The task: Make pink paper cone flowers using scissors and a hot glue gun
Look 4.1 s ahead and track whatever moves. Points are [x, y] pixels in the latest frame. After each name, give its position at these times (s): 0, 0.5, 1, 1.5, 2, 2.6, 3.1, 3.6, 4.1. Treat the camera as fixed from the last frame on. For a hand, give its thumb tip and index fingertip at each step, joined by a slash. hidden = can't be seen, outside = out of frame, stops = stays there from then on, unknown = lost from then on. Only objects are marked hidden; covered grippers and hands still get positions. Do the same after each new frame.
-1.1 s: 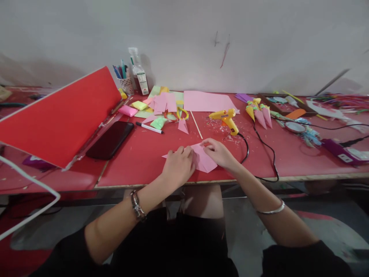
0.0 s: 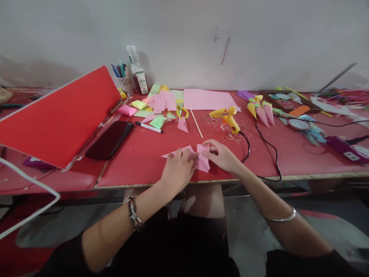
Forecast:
folded pink paper triangle: [186, 155] [186, 156] [186, 156] [187, 157] [192, 158] [187, 156] [183, 172] [183, 166] [186, 129]
pink paper strip: [204, 157] [206, 155] [207, 155] [217, 158] [214, 148] [166, 117] [158, 96] [160, 96] [154, 97]
pile of pink paper scraps: [164, 101] [164, 101] [164, 101] [164, 101] [164, 101] [164, 101] [164, 101] [166, 96] [158, 97]
left hand: [195, 164]/[196, 155] [194, 164]/[198, 155] [194, 164]/[197, 154] [195, 164]/[197, 154] [195, 161]/[193, 148] [165, 125]/[163, 134] [154, 96]/[154, 102] [173, 110]/[177, 109] [164, 108]/[167, 108]
right hand: [203, 153]/[201, 149] [209, 158]/[205, 157] [210, 163]/[206, 159] [218, 164]/[214, 163] [215, 160]/[210, 156] [193, 168]/[189, 148] [196, 181]/[189, 172] [198, 170]/[190, 170] [200, 135]/[190, 136]

